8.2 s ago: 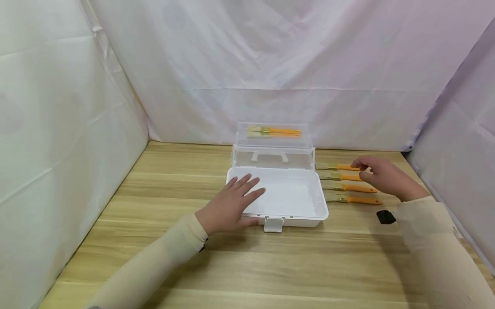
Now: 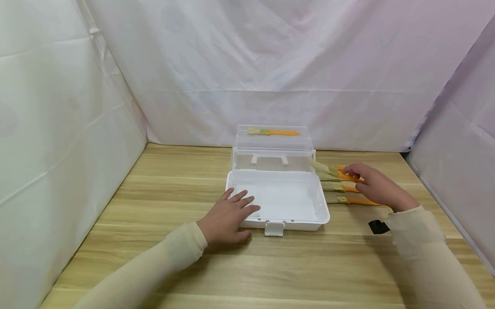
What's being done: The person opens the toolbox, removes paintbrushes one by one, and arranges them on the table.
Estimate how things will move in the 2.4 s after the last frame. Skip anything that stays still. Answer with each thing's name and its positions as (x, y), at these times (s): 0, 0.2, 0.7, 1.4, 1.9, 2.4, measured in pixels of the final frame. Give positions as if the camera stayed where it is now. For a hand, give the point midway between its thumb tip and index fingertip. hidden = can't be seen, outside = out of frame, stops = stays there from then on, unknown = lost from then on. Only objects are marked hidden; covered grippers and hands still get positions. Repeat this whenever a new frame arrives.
orange-handled paintbrush: (337, 173) (345, 179) (351, 199) (355, 211) stops
right hand: (352, 179) (359, 184) (365, 202) (368, 213) (369, 214) (354, 173)

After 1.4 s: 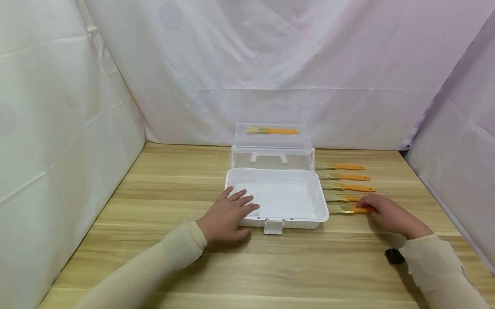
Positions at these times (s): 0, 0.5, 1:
right hand: (367, 211) (368, 212) (353, 171)

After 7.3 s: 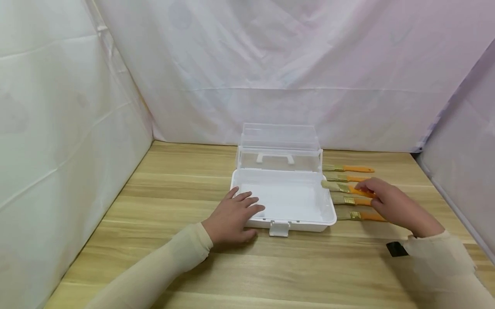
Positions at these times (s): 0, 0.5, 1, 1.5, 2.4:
orange-handled paintbrush: (350, 189) (364, 213) (367, 224) (368, 225) hidden
right hand: (367, 195) (383, 218) (381, 227) (381, 228) unknown

